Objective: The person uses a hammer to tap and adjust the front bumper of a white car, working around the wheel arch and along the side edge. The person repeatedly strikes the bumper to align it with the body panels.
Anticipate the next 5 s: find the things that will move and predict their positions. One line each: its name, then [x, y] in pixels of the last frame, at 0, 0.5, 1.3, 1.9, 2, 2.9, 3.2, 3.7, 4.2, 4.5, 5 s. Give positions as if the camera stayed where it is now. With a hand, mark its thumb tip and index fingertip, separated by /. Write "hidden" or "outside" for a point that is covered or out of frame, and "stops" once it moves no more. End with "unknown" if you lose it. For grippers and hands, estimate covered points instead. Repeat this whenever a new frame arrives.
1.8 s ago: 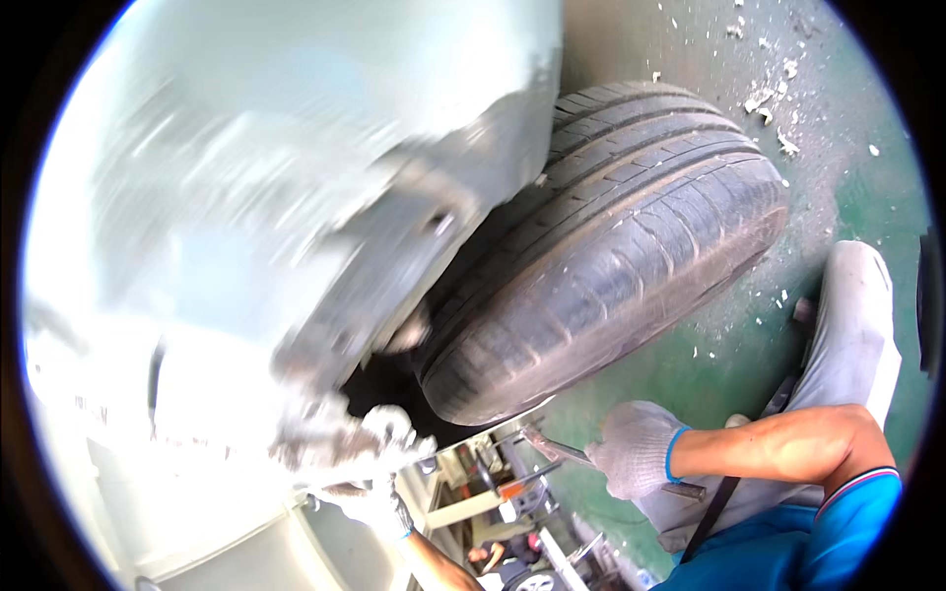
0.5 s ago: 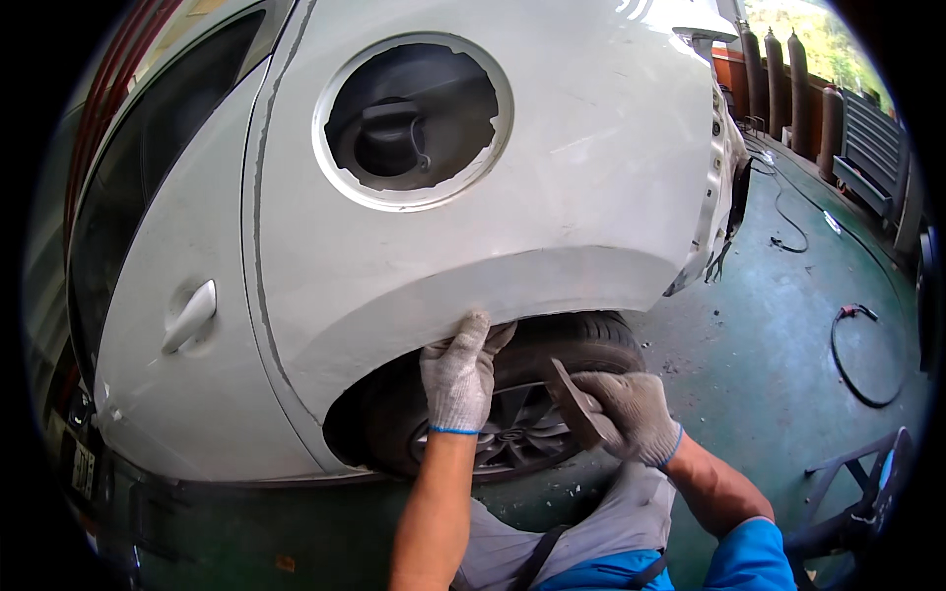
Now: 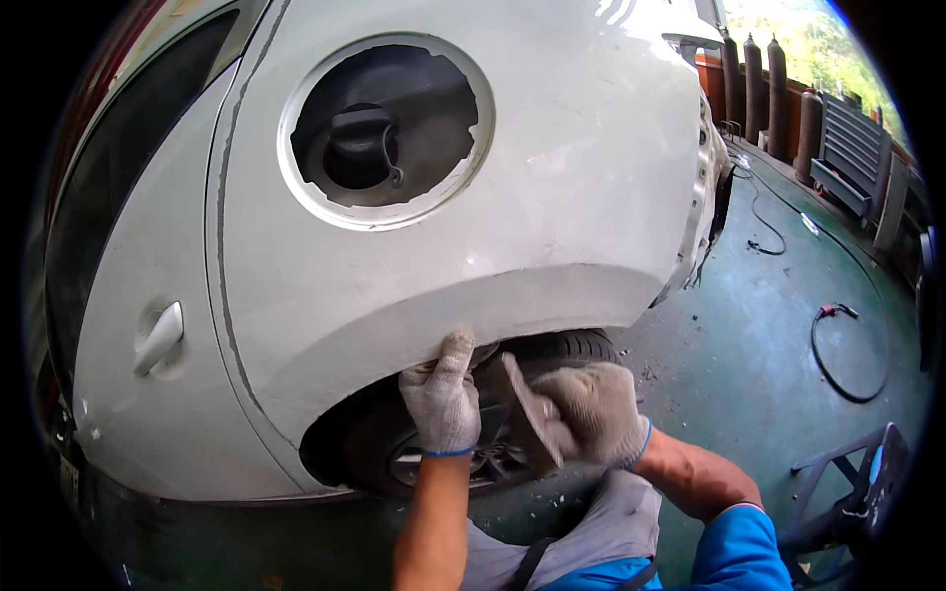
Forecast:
body hammer with long curved flat head: [535, 412] [523, 408] [578, 414] [539, 469] [527, 459] [533, 415] [570, 418] [562, 372] [521, 393] [511, 379] [498, 413]
left hand: [460, 336]/[451, 317] [456, 341]/[447, 324] [475, 341]/[476, 325] [432, 346]/[437, 331] [426, 347]/[428, 330] [431, 342]/[432, 323] [463, 337]/[452, 322] [471, 339]/[459, 324] [428, 342]/[418, 333] [430, 345]/[416, 328] [402, 358]/[393, 350]
right hand: [525, 435]/[539, 391] [523, 431]/[539, 393] [577, 426]/[586, 400] [536, 476]/[547, 425] [526, 459]/[542, 417] [541, 419]/[549, 394] [555, 421]/[561, 393] [561, 393]/[559, 369] [514, 405]/[524, 373] [509, 395]/[522, 374] [485, 434]/[497, 401]

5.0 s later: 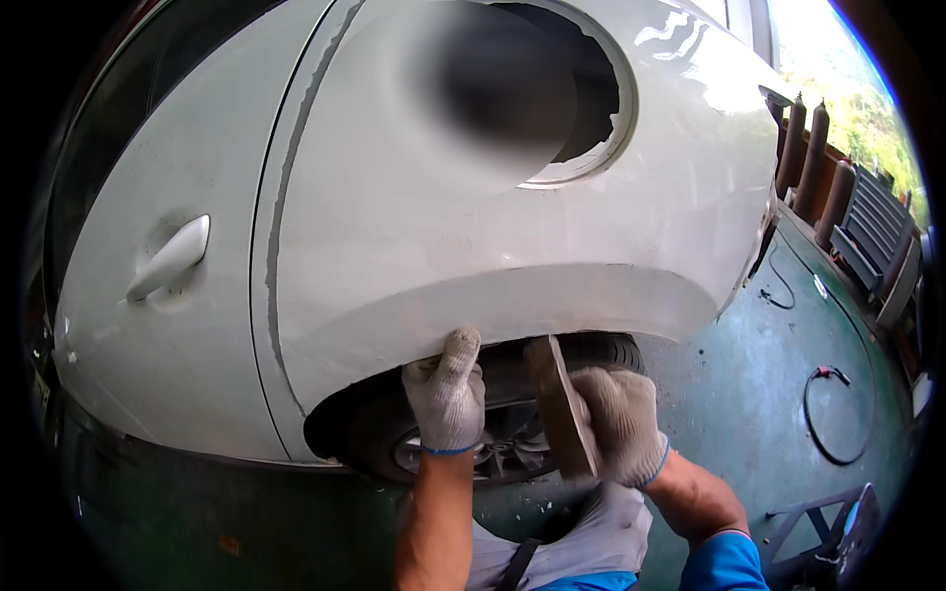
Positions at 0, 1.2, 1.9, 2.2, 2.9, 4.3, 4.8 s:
body hammer with long curved flat head: [565, 408] [437, 438] [395, 423] [388, 432] [335, 445] [436, 469] [414, 497]
left hand: [468, 332]/[456, 322] [368, 354]/[388, 335] [323, 378]/[372, 352] [312, 389]/[347, 358] [314, 389]/[339, 372] [365, 362]/[366, 337] [313, 386]/[328, 355]
right hand: [548, 428]/[564, 394] [438, 473]/[468, 434] [398, 447]/[437, 418] [397, 463]/[426, 436] [347, 472]/[379, 439] [458, 512]/[440, 466] [417, 512]/[415, 457]

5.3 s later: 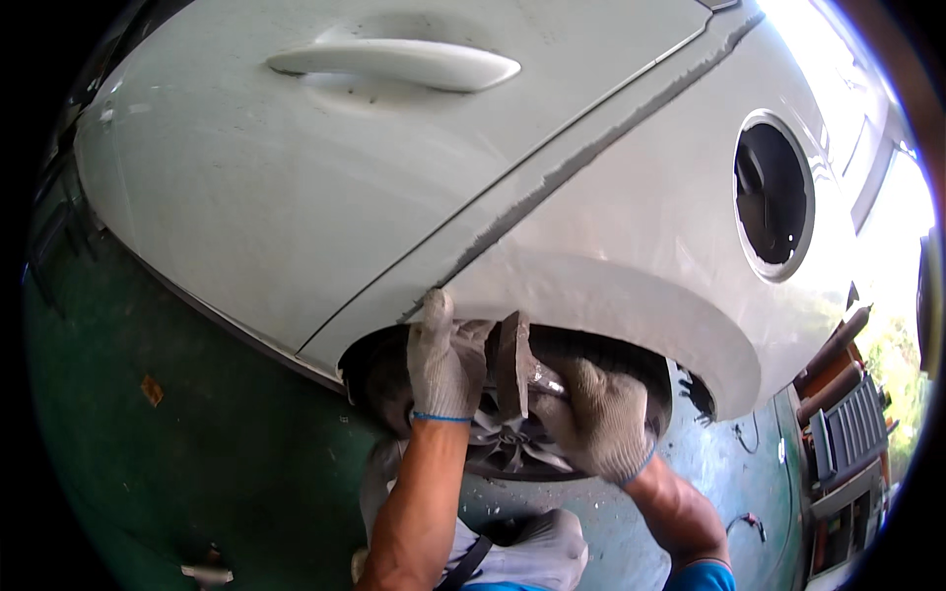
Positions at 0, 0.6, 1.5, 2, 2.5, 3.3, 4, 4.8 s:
body hammer with long curved flat head: [517, 368] [477, 410] [443, 369] [430, 390] [450, 348] [461, 349] [527, 356] [547, 459]
left hand: [435, 300]/[457, 278] [431, 299]/[456, 291] [430, 307]/[444, 323] [434, 314]/[448, 316] [460, 326]/[457, 317] [424, 304]/[435, 290] [399, 292]/[444, 284] [507, 301]/[526, 285]
right hand: [534, 407]/[560, 386] [498, 433]/[517, 406] [471, 404]/[487, 380] [460, 419]/[479, 393] [469, 412]/[478, 387] [489, 401]/[516, 387] [559, 397]/[571, 386] [579, 477]/[600, 447]

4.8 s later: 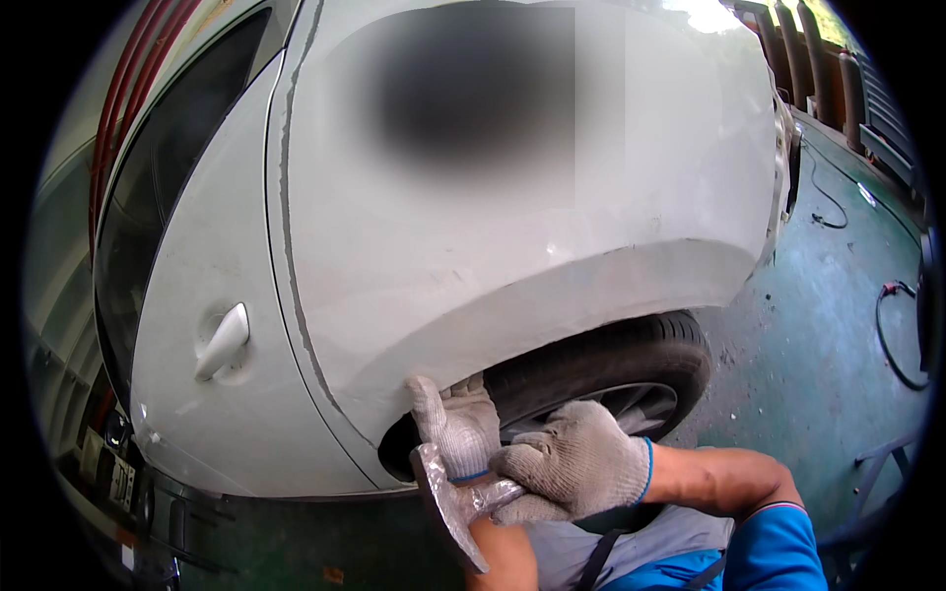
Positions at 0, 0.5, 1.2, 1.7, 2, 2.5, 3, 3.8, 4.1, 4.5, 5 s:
body hammer with long curved flat head: [455, 507] [513, 434] [587, 426] [677, 347] [733, 356] [714, 352] [734, 387] [686, 349] [679, 347] [659, 370] [703, 368]
left hand: [405, 394]/[429, 358] [399, 380]/[421, 345] [514, 334]/[505, 312] [611, 303]/[591, 269] [666, 302]/[642, 276] [676, 301]/[661, 280] [632, 302]/[607, 278] [611, 307]/[591, 288] [611, 303]/[596, 288] [585, 307]/[572, 290] [655, 295]/[635, 271]
right hand: [502, 507]/[533, 462] [549, 466]/[579, 426] [625, 434]/[636, 401] [687, 381]/[682, 370] [720, 383]/[722, 359] [695, 376]/[697, 357] [688, 384]/[691, 367] [671, 385]/[674, 362] [655, 394]/[658, 368] [632, 408]/[641, 374] [685, 395]/[683, 391]

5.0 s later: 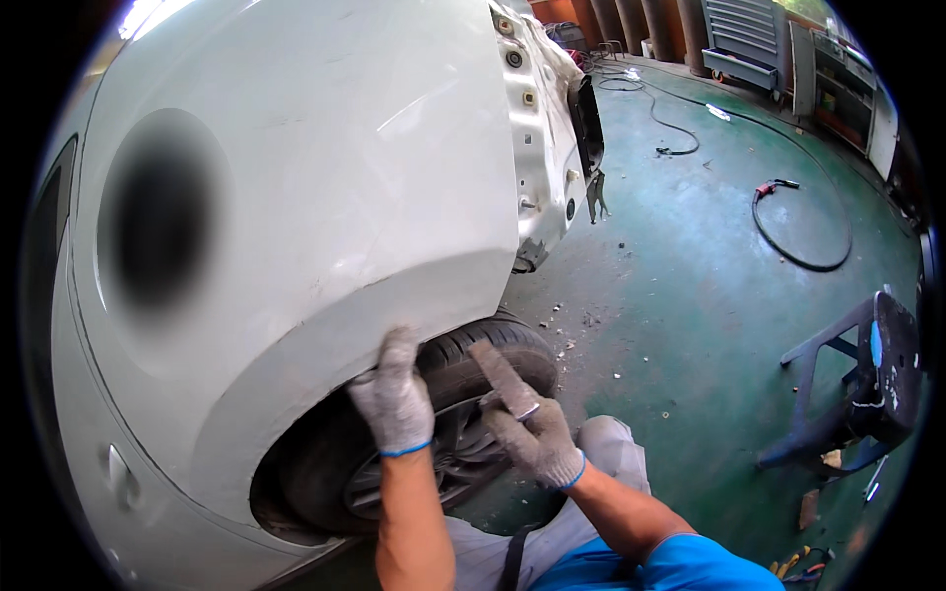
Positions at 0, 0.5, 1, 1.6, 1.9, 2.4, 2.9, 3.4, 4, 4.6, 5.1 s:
body hammer with long curved flat head: [504, 380] [536, 299] [515, 315] [591, 439] [577, 436] [500, 404] [476, 361] [618, 391] [604, 397] [666, 380] [645, 321]
block-head hammer with metal handle: hidden hidden hidden hidden hidden hidden hidden hidden [551, 498] [575, 473] [364, 430]
left hand: [402, 333]/[383, 311] [448, 313]/[424, 296] [437, 319]/[415, 301] [349, 366]/[324, 343] [360, 369]/[334, 347] [357, 358]/[342, 347] [347, 364]/[345, 348] [321, 380]/[321, 366] [518, 468]/[519, 464] [589, 488]/[581, 495] [384, 477]/[364, 470]
right hand: [488, 415]/[490, 409] [516, 332]/[512, 306] [502, 349]/[496, 284] [492, 436]/[487, 411] [481, 450]/[468, 430] [438, 428]/[433, 412] [464, 395]/[453, 402] [609, 410]/[602, 423] [596, 419]/[587, 427] [655, 403]/[653, 407] [637, 349]/[628, 355]

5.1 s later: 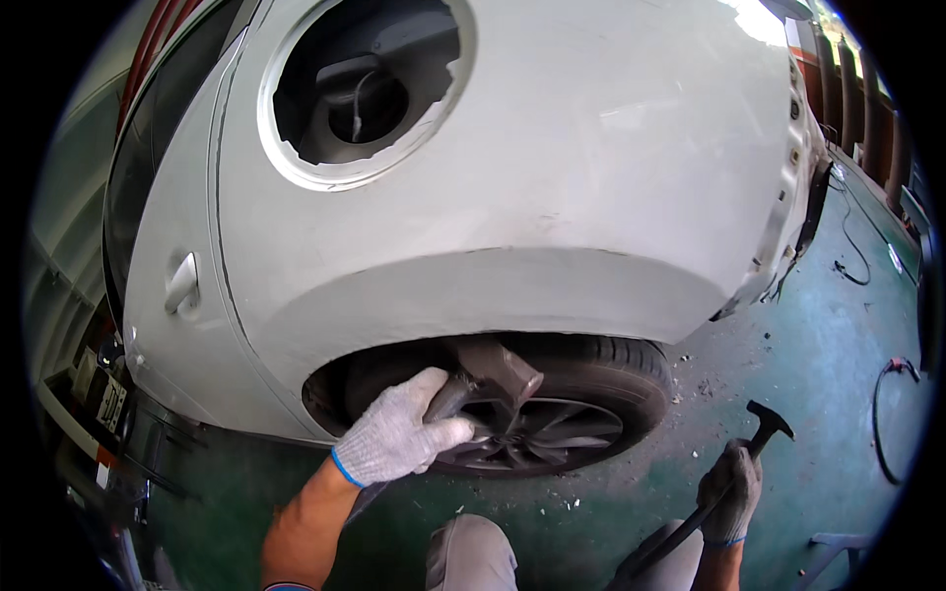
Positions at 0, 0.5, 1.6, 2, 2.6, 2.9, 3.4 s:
body hammer with long curved flat head: [766, 427] [675, 427] [657, 469] [605, 360] [634, 445] [626, 388] [602, 428]
block-head hammer with metal handle: [480, 377] [446, 338] [378, 354] [374, 354] [361, 358] [365, 358] [372, 360]
left hand: [468, 430]/[451, 411] [467, 356]/[460, 358] [455, 279]/[467, 290] [441, 271]/[461, 287] [418, 267]/[450, 287] [414, 259]/[451, 281] [426, 261]/[462, 293]
right hand: [744, 448]/[732, 447] [639, 457]/[637, 421] [592, 439]/[622, 401] [569, 390]/[588, 359] [558, 419]/[563, 402] [556, 402]/[570, 376] [548, 406]/[565, 376]

